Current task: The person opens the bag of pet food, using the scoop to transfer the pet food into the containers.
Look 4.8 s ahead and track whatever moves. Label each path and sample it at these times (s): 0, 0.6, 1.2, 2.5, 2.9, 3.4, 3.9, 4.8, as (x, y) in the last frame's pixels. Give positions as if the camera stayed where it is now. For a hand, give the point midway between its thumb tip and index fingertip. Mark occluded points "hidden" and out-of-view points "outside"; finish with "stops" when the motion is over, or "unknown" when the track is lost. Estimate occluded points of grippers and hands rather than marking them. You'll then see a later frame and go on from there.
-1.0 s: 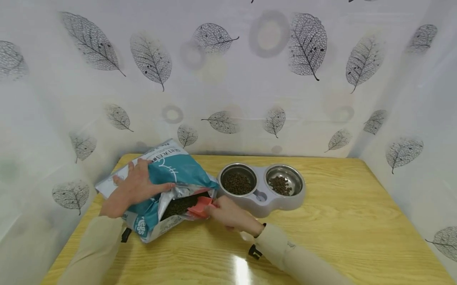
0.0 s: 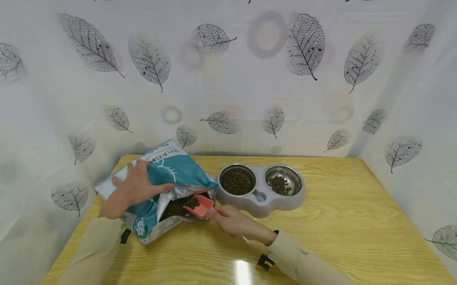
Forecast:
pink plastic scoop: (201, 207) (205, 194) (230, 183) (294, 177) (295, 177) (264, 187) (227, 208) (201, 206)
right hand: (212, 219) (215, 212) (238, 200) (299, 189) (302, 190) (274, 200) (237, 219) (208, 215)

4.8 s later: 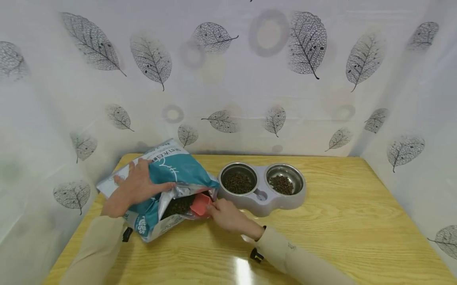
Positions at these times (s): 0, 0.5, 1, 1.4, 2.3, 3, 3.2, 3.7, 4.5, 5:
pink plastic scoop: (202, 205) (197, 209) (202, 206) (208, 198) (235, 179) (277, 176) (287, 175) (298, 172) (265, 187) (227, 209)
right hand: (210, 214) (204, 213) (214, 213) (221, 208) (246, 194) (284, 189) (293, 187) (306, 189) (278, 202) (245, 219)

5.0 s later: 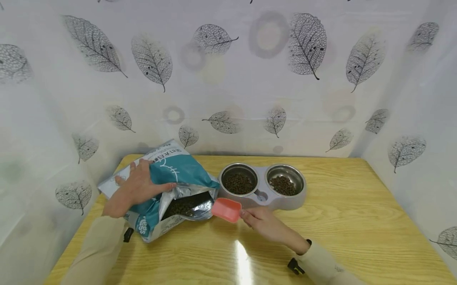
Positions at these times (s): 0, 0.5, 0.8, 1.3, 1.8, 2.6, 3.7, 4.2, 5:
pink plastic scoop: (228, 210) (209, 214) (207, 214) (198, 210) (195, 209) (201, 199) (239, 191) (271, 180) (288, 181)
right hand: (245, 220) (225, 220) (221, 218) (208, 212) (207, 212) (217, 208) (256, 204) (284, 194) (298, 191)

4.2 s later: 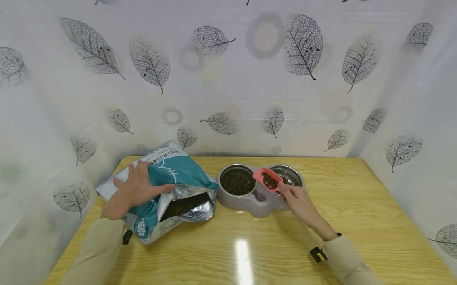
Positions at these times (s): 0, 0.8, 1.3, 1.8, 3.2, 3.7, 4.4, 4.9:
pink plastic scoop: (269, 180) (286, 181) (290, 179) (277, 182) (203, 211) (195, 211) (193, 210) (194, 206)
right hand: (282, 194) (296, 191) (299, 189) (287, 192) (216, 213) (206, 209) (203, 211) (209, 209)

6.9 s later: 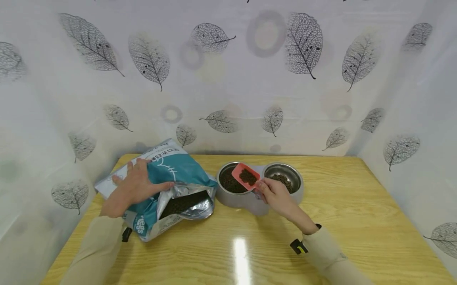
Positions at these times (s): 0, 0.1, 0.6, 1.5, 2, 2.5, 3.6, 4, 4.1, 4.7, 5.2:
pink plastic scoop: (247, 177) (254, 176) (280, 175) (299, 173) (299, 172) (296, 172) (230, 204) (212, 209) (209, 209) (201, 208) (193, 207)
right hand: (257, 188) (263, 187) (287, 185) (306, 185) (307, 185) (303, 185) (244, 211) (224, 213) (221, 212) (212, 207) (203, 206)

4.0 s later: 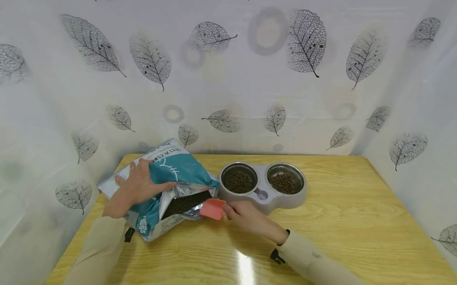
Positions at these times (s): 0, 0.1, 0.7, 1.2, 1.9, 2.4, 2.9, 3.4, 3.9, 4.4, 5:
pink plastic scoop: (214, 209) (211, 209) (203, 208) (195, 208) (203, 207) (204, 201) (204, 195) (232, 185) (263, 183) (286, 178) (289, 177)
right hand: (226, 213) (223, 213) (214, 207) (205, 207) (213, 209) (215, 207) (217, 206) (242, 197) (272, 195) (295, 190) (298, 192)

